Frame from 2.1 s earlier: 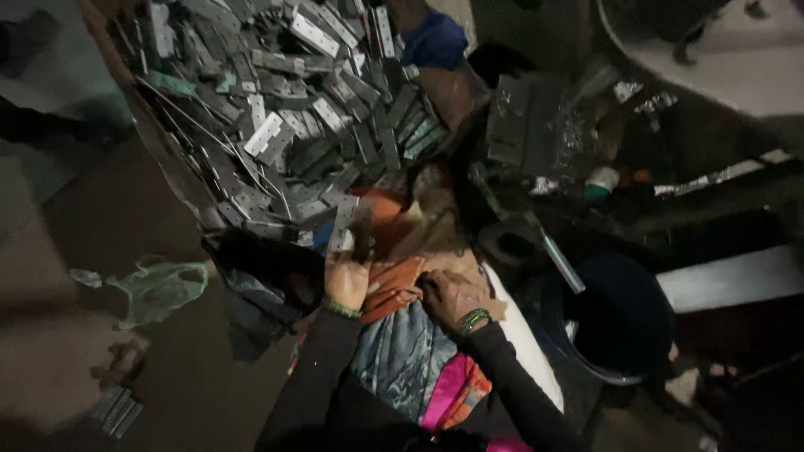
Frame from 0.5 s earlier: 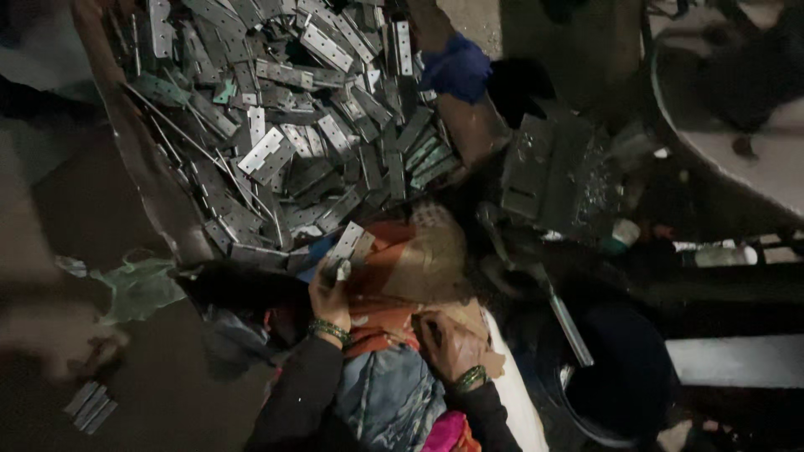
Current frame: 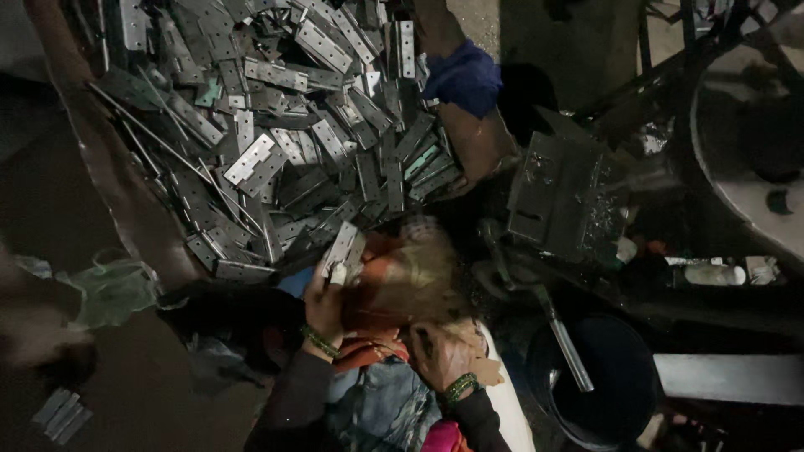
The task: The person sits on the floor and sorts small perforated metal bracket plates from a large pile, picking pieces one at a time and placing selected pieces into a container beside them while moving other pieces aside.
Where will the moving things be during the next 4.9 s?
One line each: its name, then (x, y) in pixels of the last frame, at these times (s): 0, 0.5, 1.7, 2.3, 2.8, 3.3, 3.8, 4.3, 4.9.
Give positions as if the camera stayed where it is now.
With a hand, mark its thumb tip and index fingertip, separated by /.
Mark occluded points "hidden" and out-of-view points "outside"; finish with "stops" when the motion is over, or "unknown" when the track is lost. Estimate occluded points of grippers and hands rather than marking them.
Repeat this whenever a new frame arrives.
steel butt hinge: (344, 252) (545, 207) (545, 207) (544, 206) (548, 205) (544, 199) (541, 199) (549, 192) (549, 197)
machine lever with shiny metal handle: (570, 355) (570, 355) (558, 333) (557, 335) (539, 340) (531, 329) (542, 334) (554, 338) (550, 340)
left hand: (338, 273)/(338, 250) (534, 258)/(546, 233) (546, 253)/(549, 228) (549, 247)/(552, 222) (549, 249)/(553, 226) (541, 241)/(548, 214) (548, 247)/(552, 218) (546, 236)/(551, 213) (561, 242)/(558, 212)
right hand: (412, 334)/(415, 328) (406, 360)/(428, 347) (548, 343)/(565, 334) (546, 339)/(561, 348) (527, 342)/(542, 344) (512, 322)/(528, 321) (527, 330)/(542, 336) (544, 332)/(556, 347) (538, 336)/(552, 348)

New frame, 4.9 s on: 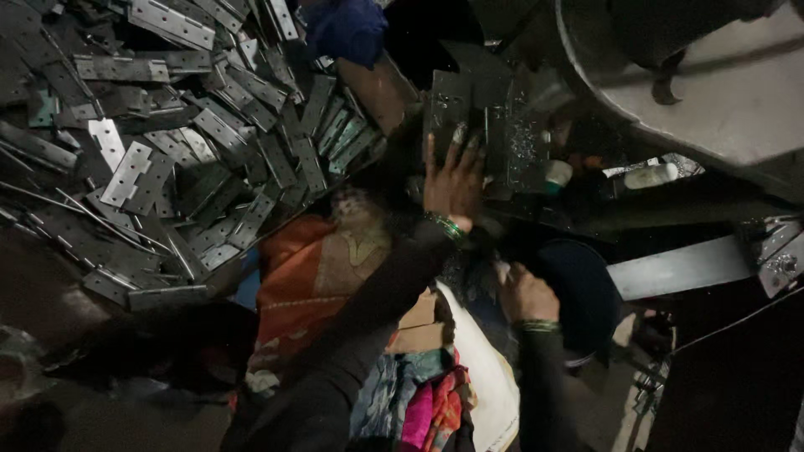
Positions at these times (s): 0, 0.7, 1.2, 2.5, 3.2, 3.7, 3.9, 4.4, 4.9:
steel butt hinge: (470, 136) (468, 115) (469, 96) (466, 96) (464, 94) (457, 175) (470, 184) (478, 160) (478, 146)
machine lever with shiny metal handle: (507, 276) (483, 279) (485, 280) (485, 280) (480, 279) (499, 271) (499, 269) (499, 267) (511, 274)
left hand: (491, 180)/(482, 150) (480, 157)/(475, 133) (479, 140)/(478, 114) (476, 142)/(478, 115) (472, 121)/(476, 94) (468, 216)/(474, 191) (475, 201)/(495, 183) (494, 193)/(494, 169) (481, 182)/(482, 154)
right hand: (495, 275)/(511, 283) (472, 274)/(488, 286) (477, 281)/(492, 290) (471, 285)/(490, 291) (469, 282)/(484, 284) (489, 273)/(501, 264) (487, 269)/(502, 260) (490, 273)/(502, 270) (498, 278)/(512, 274)

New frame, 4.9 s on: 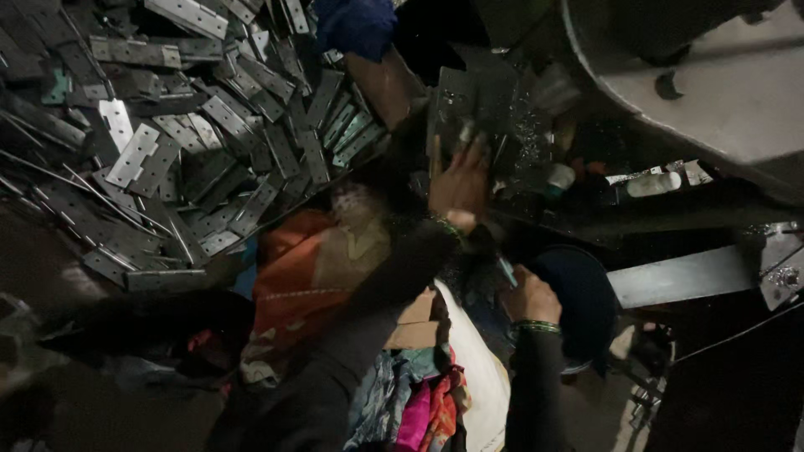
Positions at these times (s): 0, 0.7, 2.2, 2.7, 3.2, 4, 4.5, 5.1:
steel butt hinge: (482, 146) (475, 142) (473, 112) (471, 111) (474, 95) (472, 98) (473, 98) (484, 93)
machine lever with shiny metal handle: (511, 276) (496, 281) (514, 267) (513, 273) (502, 274) (512, 270) (499, 280) (520, 261)
left hand: (484, 181)/(486, 154) (492, 178)/(487, 146) (490, 151)/(484, 120) (479, 141)/(480, 113) (477, 128)/(485, 98) (473, 137)/(483, 110) (465, 138)/(469, 130) (486, 153)/(485, 137)
right hand: (498, 279)/(512, 276) (487, 285)/(497, 285) (504, 276)/(522, 278) (502, 280)/(519, 281) (488, 275)/(507, 274) (502, 276)/(520, 271) (487, 287)/(501, 287) (503, 261)/(526, 262)

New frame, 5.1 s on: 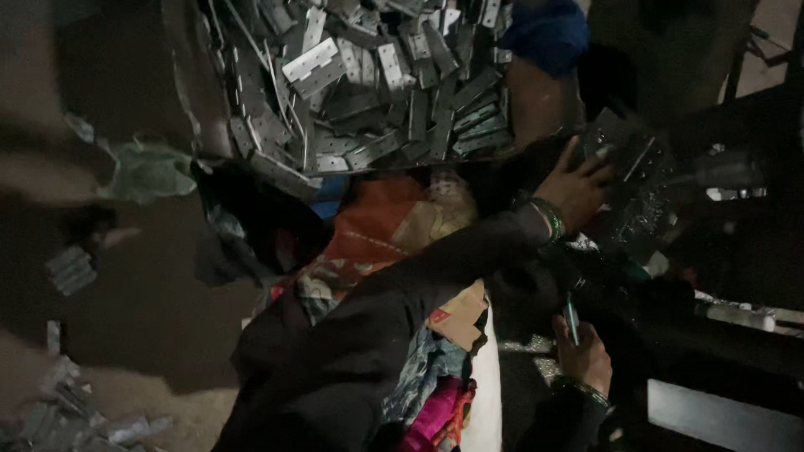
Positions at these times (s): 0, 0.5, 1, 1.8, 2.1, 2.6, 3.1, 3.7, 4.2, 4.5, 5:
steel butt hinge: (357, 113) (357, 113) (351, 111) (608, 189) (595, 191) (607, 187) (600, 194) (600, 193) (612, 181) (614, 178) (615, 170)
machine lever with shiny metal handle: (573, 326) (585, 325) (578, 329) (557, 334) (550, 328) (533, 335) (539, 334) (526, 331) (540, 333) (528, 331) (532, 331)
left hand: (597, 210)/(602, 195) (586, 178)/(601, 151) (358, 123)/(355, 102) (596, 222)/(605, 194) (571, 237)/(599, 203) (590, 218)/(605, 194) (575, 232)/(590, 209) (578, 234)/(594, 207) (590, 217)/(604, 192) (590, 217)/(605, 189) (597, 200)/(609, 178)
right hand: (557, 317)/(576, 331) (570, 317)/(587, 326) (562, 321)/(584, 328) (547, 329)/(563, 332) (538, 325)/(554, 327) (526, 336)/(543, 334) (531, 336)/(542, 340) (517, 329)/(532, 336) (526, 335)/(541, 348) (516, 324)/(532, 335) (519, 324)/(531, 337)

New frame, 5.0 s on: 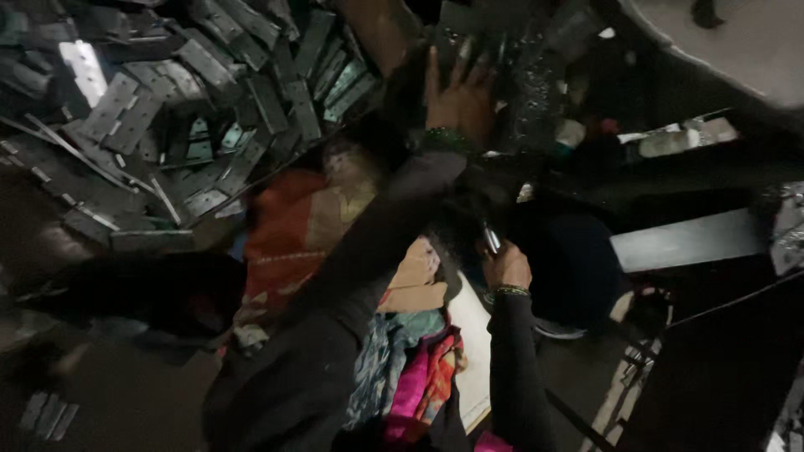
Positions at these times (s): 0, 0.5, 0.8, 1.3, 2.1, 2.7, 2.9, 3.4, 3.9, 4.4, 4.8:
steel butt hinge: (480, 59) (480, 57) (480, 56) (479, 53) (480, 39) (479, 36) (479, 33) (481, 36) (471, 111) (486, 68) (470, 76)
left hand: (488, 92)/(490, 64) (494, 98)/(487, 73) (477, 85)/(492, 62) (482, 96)/(484, 66) (476, 94)/(485, 55) (478, 82)/(486, 50) (479, 80)/(487, 50) (486, 73)/(493, 45) (482, 162)/(487, 118) (503, 109)/(508, 95) (491, 126)/(492, 88)
right hand: (479, 242)/(496, 247) (476, 243)/(494, 251) (495, 247)/(511, 247) (486, 253)/(501, 252) (479, 251)/(493, 246) (478, 241)/(496, 251) (479, 244)/(496, 241) (468, 248)/(485, 256) (484, 237)/(497, 231) stops

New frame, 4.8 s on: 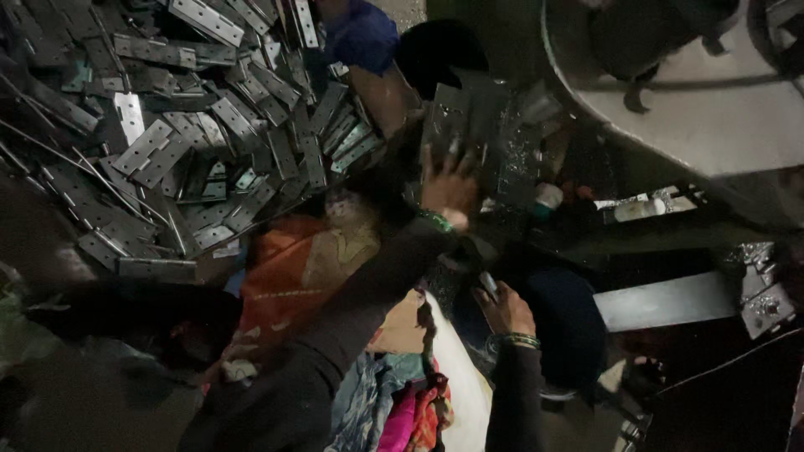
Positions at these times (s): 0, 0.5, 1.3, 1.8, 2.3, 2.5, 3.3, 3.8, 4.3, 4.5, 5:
steel butt hinge: (462, 146) (467, 156) (470, 150) (472, 142) (471, 136) (468, 137) (473, 124) (484, 119) hidden hidden hidden
open shiny steel hinge: (151, 152) (151, 152) (151, 152) (151, 152) (151, 152) (151, 152) (151, 152) (151, 152) (118, 126) (132, 122) (125, 121)
machine lever with shiny metal handle: (491, 289) (485, 298) (501, 295) (494, 292) (482, 294) (494, 294) (476, 298) (501, 283) (496, 282) (492, 283) (484, 285)
left hand: (481, 189)/(481, 157) (486, 191)/(483, 166) (477, 184)/(477, 171) (483, 181)/(476, 156) (480, 181)/(474, 159) (482, 183)/(476, 161) (481, 174)/(480, 158) (506, 313)/(497, 294) (203, 159)/(182, 134) (194, 155)/(183, 145) (194, 155)/(186, 141)
right hand: (480, 290)/(492, 287) (477, 305)/(490, 303) (493, 307)/(511, 307) (484, 300)/(501, 302) (473, 300)/(487, 303) (483, 302)/(497, 304) (463, 298)/(482, 304) (487, 292)/(502, 293) (482, 290)/(496, 288) (481, 293)/(495, 290) (472, 289)/(487, 284)

